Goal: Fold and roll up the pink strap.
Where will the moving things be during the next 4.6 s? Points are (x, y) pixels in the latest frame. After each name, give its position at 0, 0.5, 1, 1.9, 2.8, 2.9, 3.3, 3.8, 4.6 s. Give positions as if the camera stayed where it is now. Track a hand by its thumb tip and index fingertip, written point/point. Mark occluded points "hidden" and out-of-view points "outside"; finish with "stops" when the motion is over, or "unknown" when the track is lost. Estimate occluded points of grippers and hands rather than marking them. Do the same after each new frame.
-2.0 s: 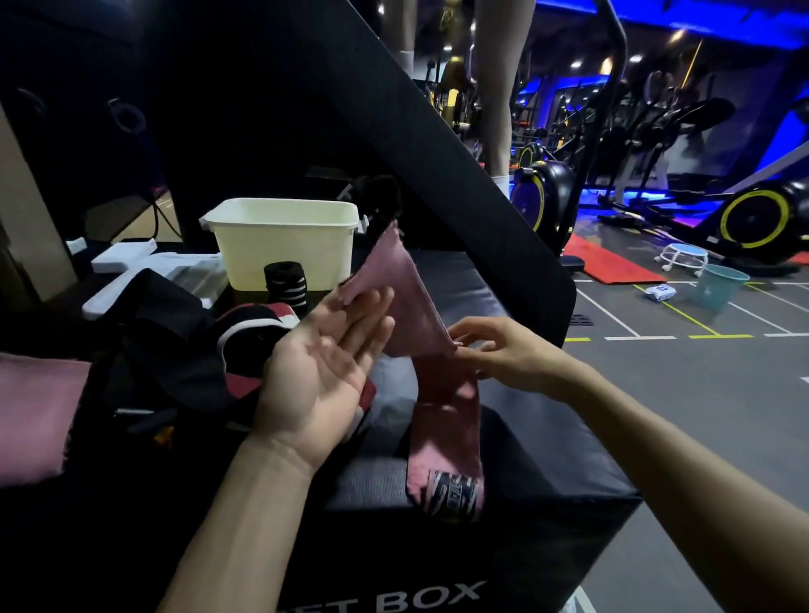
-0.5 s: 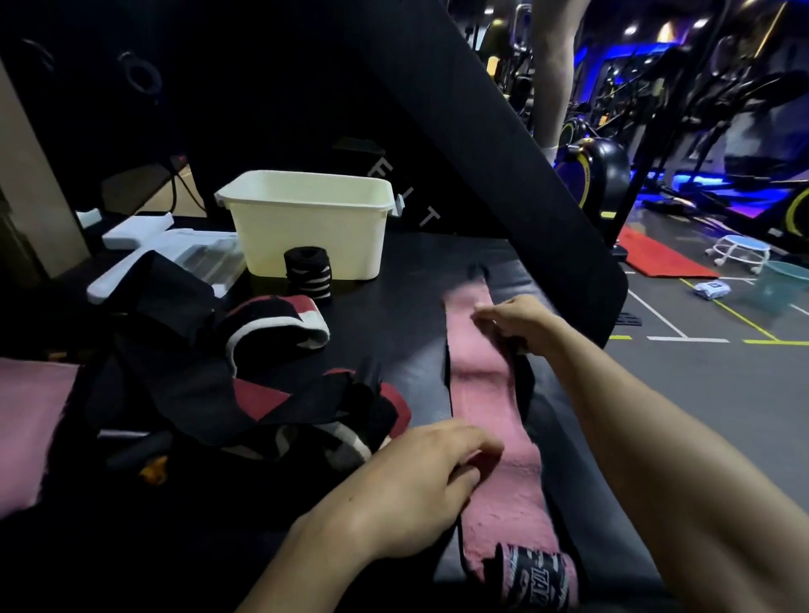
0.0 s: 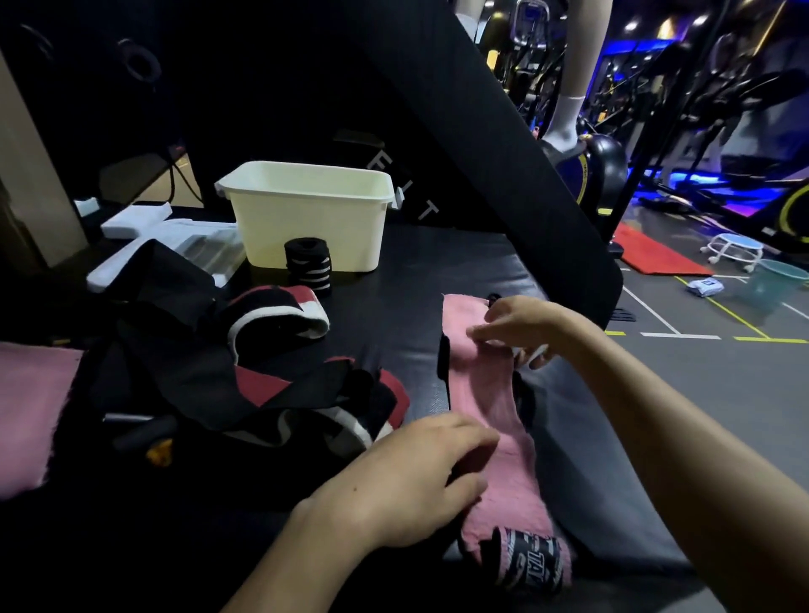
pink wrist strap with black end: (496, 430) (487, 376) (487, 379) (508, 444) (490, 455) stops
pink wrist strap with black end: (32, 415) (32, 415) (32, 415) (32, 415) (22, 412) (25, 416) (115, 416) (364, 501) (416, 545)
left hand: (491, 472)/(503, 424) (489, 460)/(517, 438) (566, 511)/(559, 474) outside/(541, 599) (30, 498)/outside (18, 489)/outside (34, 515)/outside outside/(345, 526) (350, 534)/(367, 486)
right hand: (471, 335)/(493, 342) (471, 314)/(469, 309) (492, 349)/(496, 348) (510, 466)/(505, 449) (362, 508)/(362, 506) (343, 514)/(340, 516) (255, 544)/(247, 476) (363, 460)/(326, 448) (461, 513)/(401, 527)

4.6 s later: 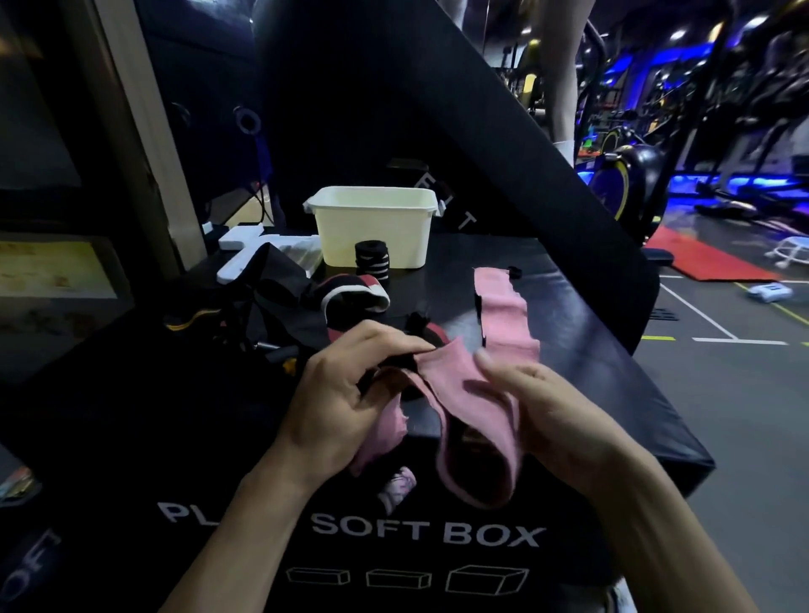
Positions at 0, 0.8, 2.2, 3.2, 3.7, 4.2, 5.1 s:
pink wrist strap with black end: (455, 411) (468, 407) (529, 309) (512, 347) (512, 351) (516, 349) (510, 323)
left hand: (417, 368)/(426, 342) (447, 376)/(409, 324) (486, 322)/(491, 325) (491, 344)/(505, 347) (491, 347)/(499, 353) (494, 345)/(501, 351) (501, 390)/(500, 360)
right hand: (476, 349)/(445, 388) (524, 327)/(521, 348) (634, 192)/(639, 196) (501, 276)/(503, 274) (495, 273)/(487, 274) (502, 265)/(498, 261) (516, 358)/(519, 372)

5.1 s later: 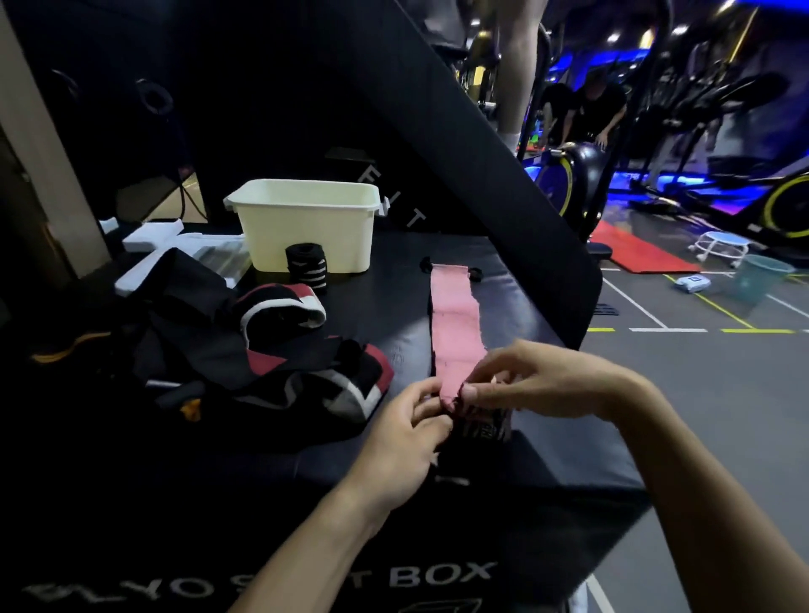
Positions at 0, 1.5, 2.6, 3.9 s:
pink wrist strap with black end: (456, 344) (471, 380) (471, 378) (480, 378)
left hand: (447, 423)/(446, 385) (486, 508)/(477, 465) (483, 474)/(486, 464) (495, 453)/(493, 463)
right hand: (461, 392)/(466, 403) (506, 461)/(478, 435) (494, 465)/(485, 460) (510, 474)/(503, 461)

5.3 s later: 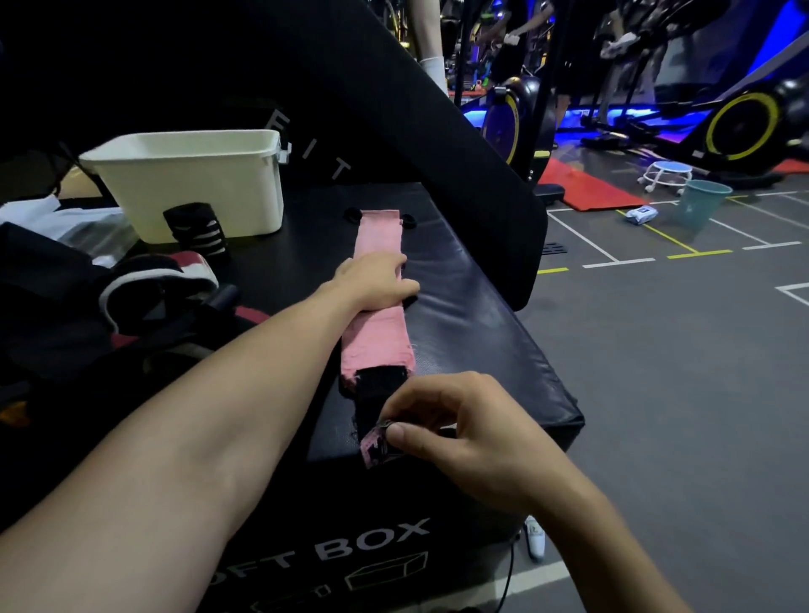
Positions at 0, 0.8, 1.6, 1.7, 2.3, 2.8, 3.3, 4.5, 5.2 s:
pink wrist strap with black end: (378, 326) (351, 319) (338, 340) (338, 343) (341, 343) (341, 341) (342, 342) (347, 337) (346, 329)
left hand: (409, 285)/(395, 284) (353, 443)/(364, 426) (343, 501)/(338, 486) (346, 504)/(344, 489) (345, 506)/(342, 497) (349, 485)/(344, 488) (351, 462)/(346, 461) (373, 454)/(355, 453) (363, 432)/(351, 426)
right hand: (391, 430)/(386, 427) (372, 438)/(363, 440) (350, 489)/(355, 498) (349, 491)/(356, 497) (354, 495)/(370, 481) (367, 488)/(369, 492) (368, 474)/(369, 484) (374, 463)/(390, 477) (375, 434)/(391, 430)

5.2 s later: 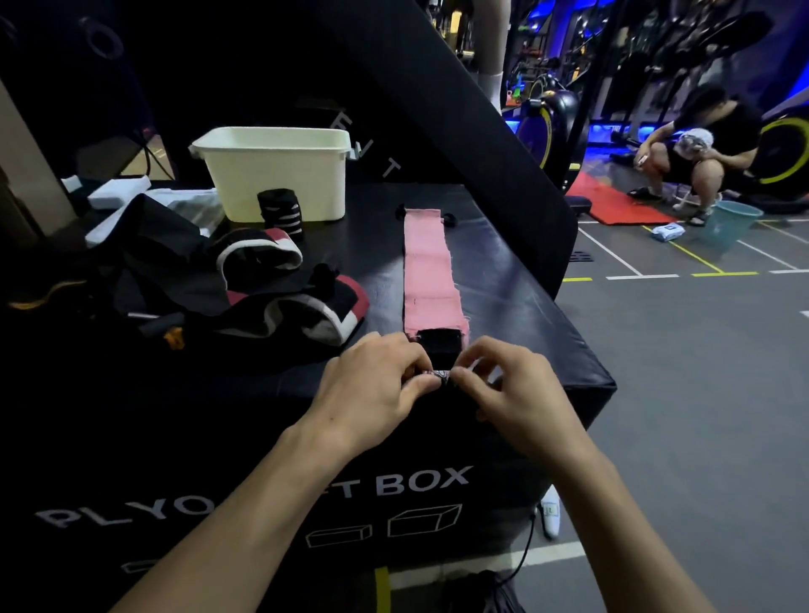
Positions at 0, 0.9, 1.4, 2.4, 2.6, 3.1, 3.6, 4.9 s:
pink wrist strap with black end: (432, 291) (430, 292) (432, 294) (443, 312) (447, 316) (447, 320) (445, 319) (442, 313)
left hand: (442, 371)/(429, 369) (440, 362)/(421, 361) (434, 370)/(430, 362) (443, 329)/(431, 335) (428, 286)/(419, 294) (439, 290)/(415, 288) (430, 257)/(418, 253) (418, 250)/(419, 259)
right hand: (450, 374)/(463, 373) (449, 367)/(456, 381) (446, 395)/(456, 368) (457, 382)/(456, 370) (472, 377)/(467, 374) (470, 373)/(455, 362) (465, 373)/(452, 371) (464, 363)/(451, 371)

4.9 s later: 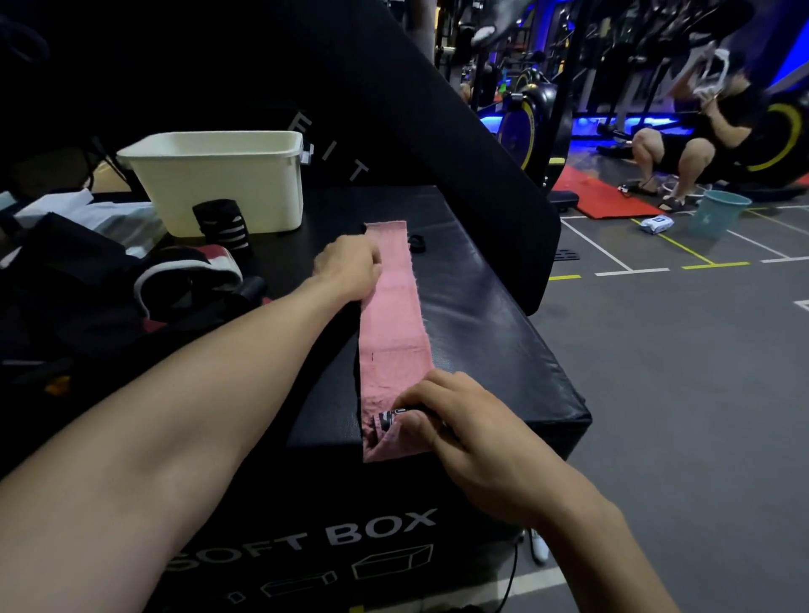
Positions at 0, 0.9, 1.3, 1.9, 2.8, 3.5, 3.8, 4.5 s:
left hand: (374, 263)/(375, 273) (391, 305)/(368, 303) (376, 277)/(365, 284) (388, 291)/(398, 292) (410, 308)/(395, 311) (416, 325)/(400, 300) (421, 329)/(372, 324) (394, 307)/(377, 289)
right hand: (401, 410)/(391, 416) (400, 414)/(391, 418) (400, 399)/(395, 401) (401, 395)/(402, 418) (400, 388)/(393, 384) (387, 424)/(389, 404) (389, 403)/(384, 405) (386, 387)/(388, 373)

